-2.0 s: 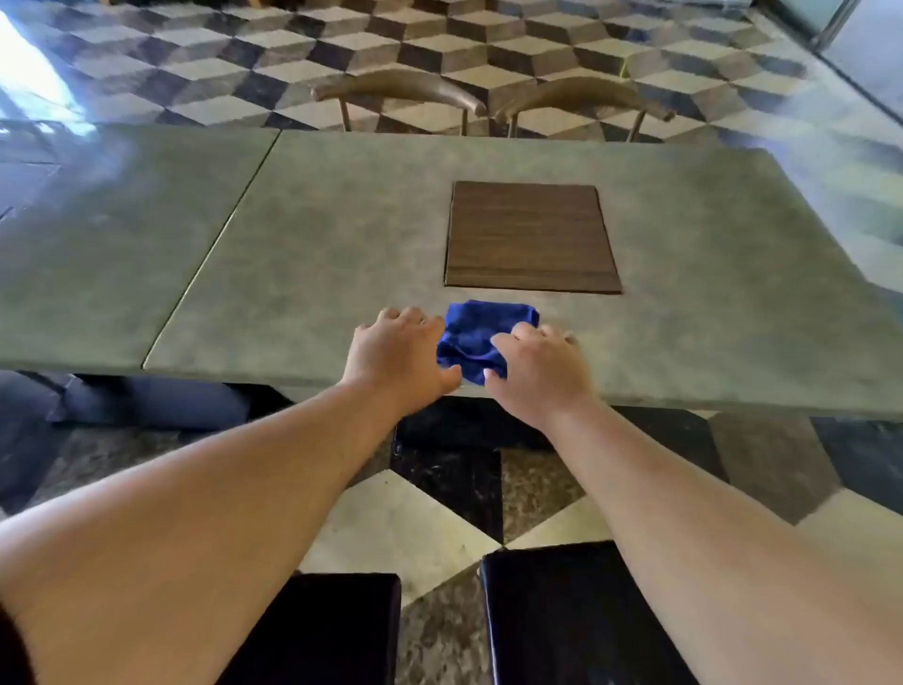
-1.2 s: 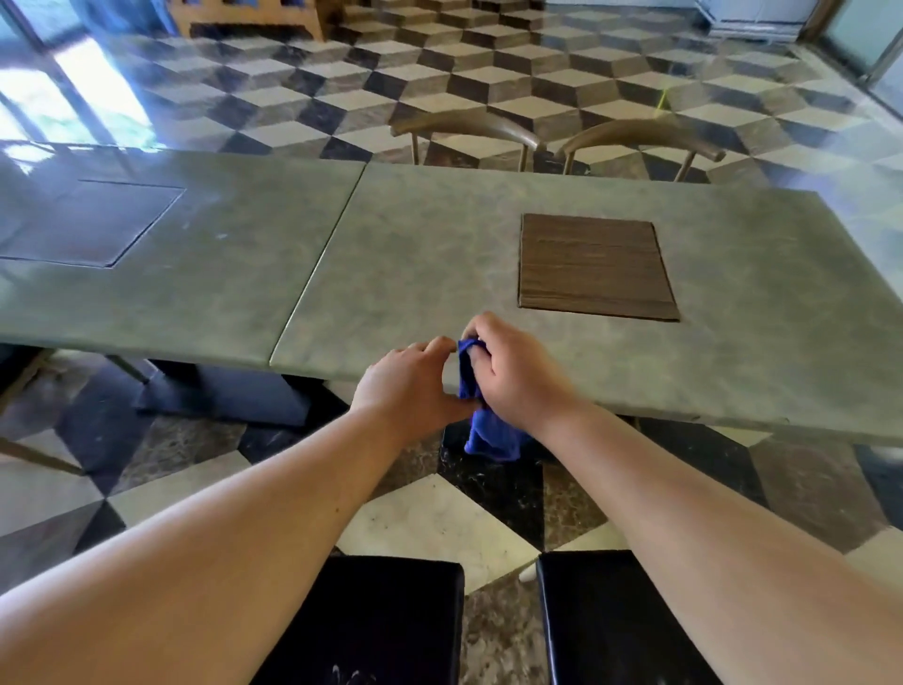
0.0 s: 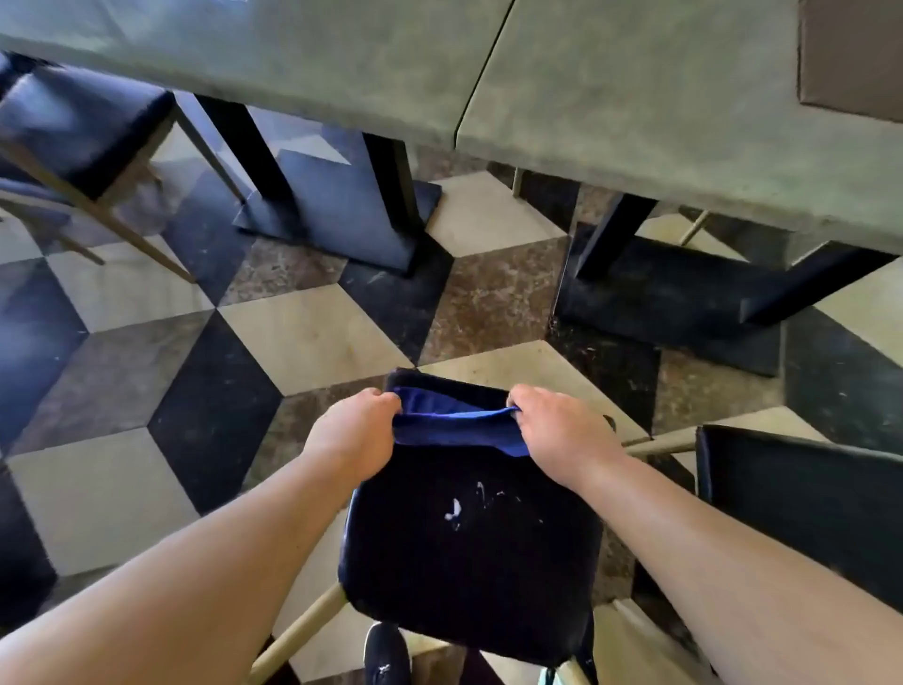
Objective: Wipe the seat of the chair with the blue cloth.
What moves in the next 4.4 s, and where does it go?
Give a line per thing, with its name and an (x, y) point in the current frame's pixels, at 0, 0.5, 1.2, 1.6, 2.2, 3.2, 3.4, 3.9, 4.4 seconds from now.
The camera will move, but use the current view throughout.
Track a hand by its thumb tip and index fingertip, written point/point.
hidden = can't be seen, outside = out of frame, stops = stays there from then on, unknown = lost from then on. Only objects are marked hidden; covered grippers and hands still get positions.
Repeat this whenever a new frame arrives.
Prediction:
blue cloth: (454, 424) (440, 418) (467, 423) (571, 438) (429, 423) (481, 529) (490, 495) (515, 484) (544, 480)
left hand: (381, 421)/(393, 415) (405, 430)/(396, 395) (413, 490)/(364, 457) stops
right hand: (515, 406)/(515, 414) (481, 411)/(477, 388) (411, 435)/(416, 400) (538, 447)/(550, 416) (371, 457)/(362, 428) (446, 614)/(419, 586) (463, 543)/(437, 522) (484, 558)/(459, 526) (540, 520)/(515, 494)

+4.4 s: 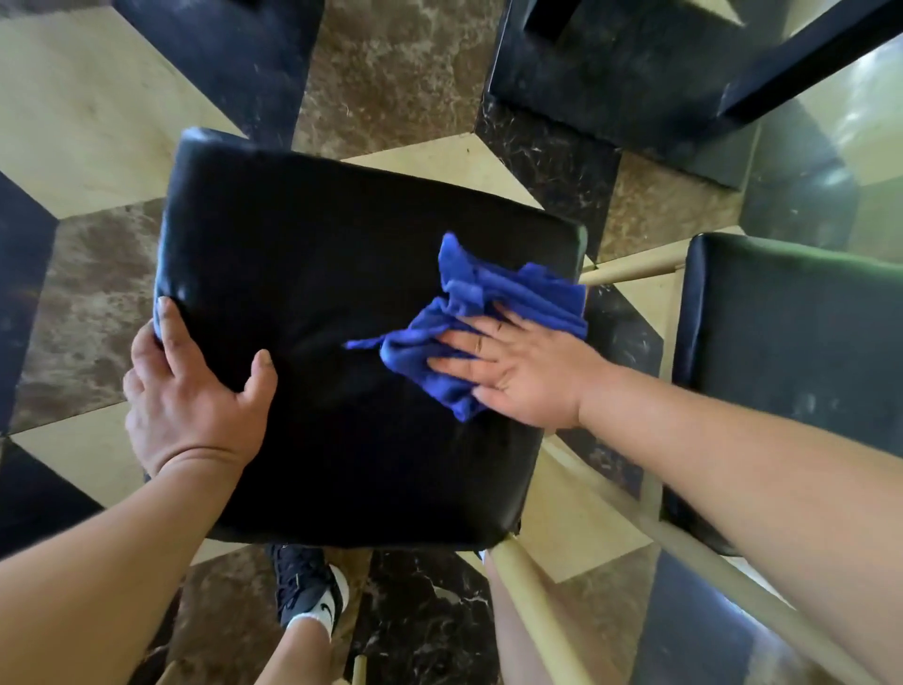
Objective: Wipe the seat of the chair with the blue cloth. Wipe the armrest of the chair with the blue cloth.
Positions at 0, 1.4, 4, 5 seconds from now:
blue cloth: (483, 322) (297, 239) outside outside
left hand: (260, 352)/(159, 306) (65, 281)/(167, 290) outside outside
right hand: (475, 381)/(438, 346) (189, 285)/(175, 222) outside outside

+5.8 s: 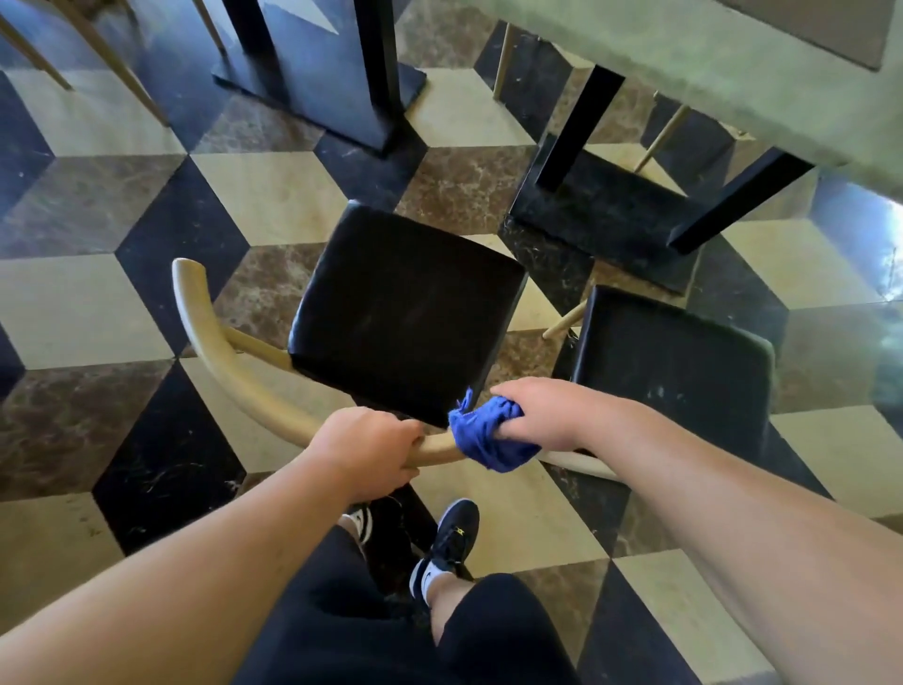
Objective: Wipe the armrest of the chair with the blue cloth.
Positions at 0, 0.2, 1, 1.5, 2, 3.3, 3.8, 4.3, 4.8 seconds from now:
blue cloth: (488, 432) (473, 422) (431, 420) (463, 414) (645, 444) (795, 605) outside (789, 611) (606, 444)
left hand: (421, 465)/(414, 438) (392, 456)/(394, 443) (397, 455)/(394, 446) (393, 462)/(395, 449) (605, 470)/(612, 394) (758, 530)/(658, 506) (776, 559)/(716, 567) (689, 485)/(652, 476) (628, 421)/(653, 404)
right hand: (494, 427)/(491, 399) (475, 398)/(477, 399) (437, 418)/(447, 419) (474, 395)/(459, 403) (675, 466)/(673, 469) (850, 624)/(809, 563) outside (811, 598)/(799, 604) (612, 470)/(598, 463)

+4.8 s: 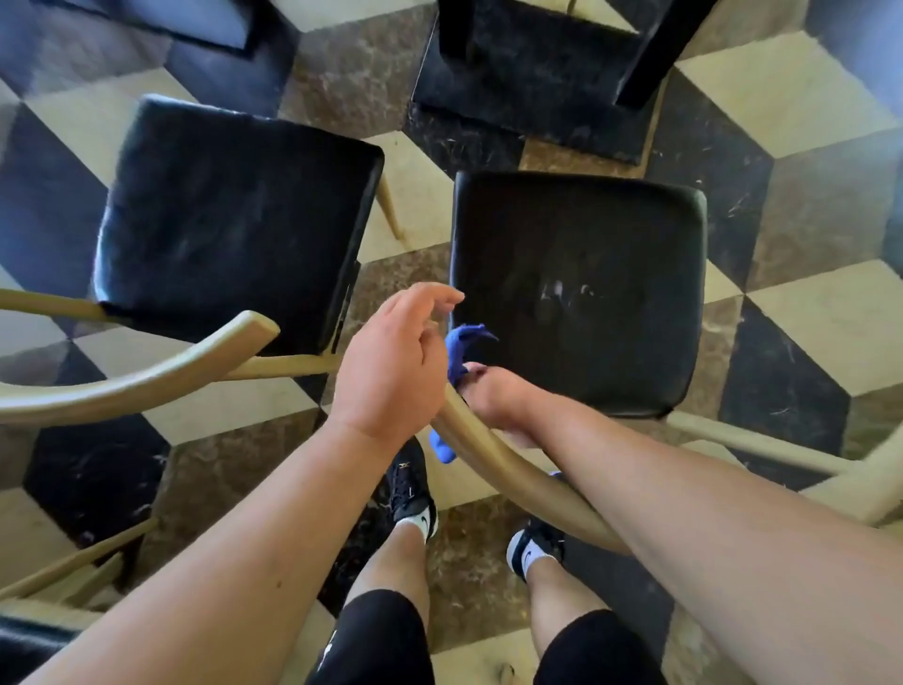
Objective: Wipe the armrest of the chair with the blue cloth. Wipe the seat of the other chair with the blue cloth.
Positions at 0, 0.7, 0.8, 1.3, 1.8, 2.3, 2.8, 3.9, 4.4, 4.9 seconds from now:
blue cloth: (460, 360) (494, 426) (558, 469) (821, 452) (682, 425) (701, 435) (740, 410) (561, 170) (524, 165) (591, 184)
left hand: (418, 326)/(455, 296) (458, 353)/(455, 336) (511, 396)/(494, 395) (685, 576)/(690, 507) (633, 543)/(647, 484) (646, 556)/(637, 496) (633, 439)/(568, 387) (529, 319)/(480, 264) stops
right hand: (462, 391)/(456, 386) (521, 443)/(509, 454) (586, 495)/(559, 500) (881, 476)/(865, 493) (710, 439)/(731, 452) (698, 434)/(735, 454) (766, 418)/(784, 439) (535, 189)/(543, 186) (527, 197)/(532, 185) (566, 210)/(575, 209)

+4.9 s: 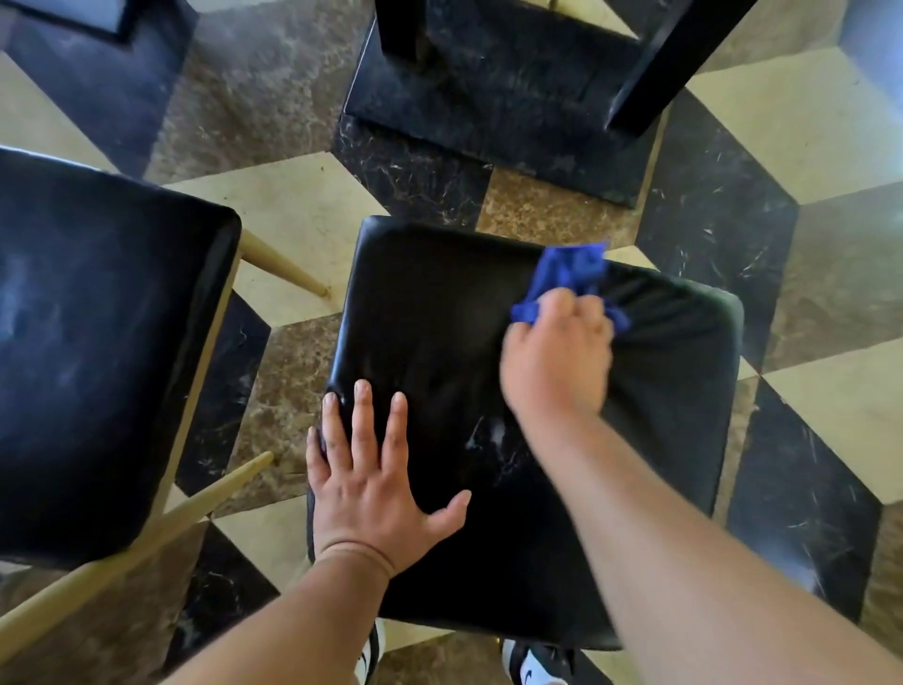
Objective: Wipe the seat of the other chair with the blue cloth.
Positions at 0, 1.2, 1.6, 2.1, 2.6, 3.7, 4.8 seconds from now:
blue cloth: (570, 285) (632, 345) (497, 571) (614, 319) (599, 544) (491, 294) (529, 415)
left hand: (463, 493)/(393, 395) (459, 483)/(387, 391) (453, 481)/(388, 395) (451, 476)/(384, 394) (450, 480)/(383, 396) (435, 461)/(390, 395) (416, 458)/(389, 396)
right hand: (529, 326)/(544, 321) (614, 401)/(629, 392) (547, 629)/(543, 606) (632, 370)/(638, 357) (646, 576)/(649, 566) (516, 332)/(517, 315) (550, 468)/(556, 458)

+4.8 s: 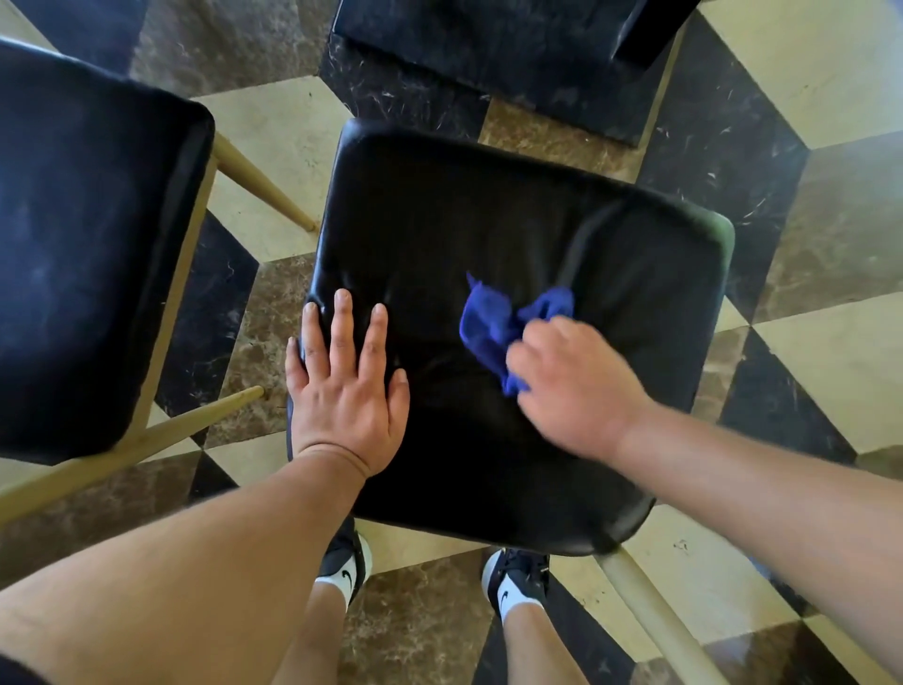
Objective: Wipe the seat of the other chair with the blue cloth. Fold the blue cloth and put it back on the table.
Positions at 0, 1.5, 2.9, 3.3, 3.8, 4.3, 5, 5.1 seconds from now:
blue cloth: (508, 328) (336, 471) (456, 119) hidden hidden hidden hidden hidden
left hand: (395, 371)/(368, 308) (345, 259)/(335, 273) (362, 50)/(411, 132) unknown
right hand: (527, 381)/(533, 371) (380, 515)/(368, 506) outside unknown

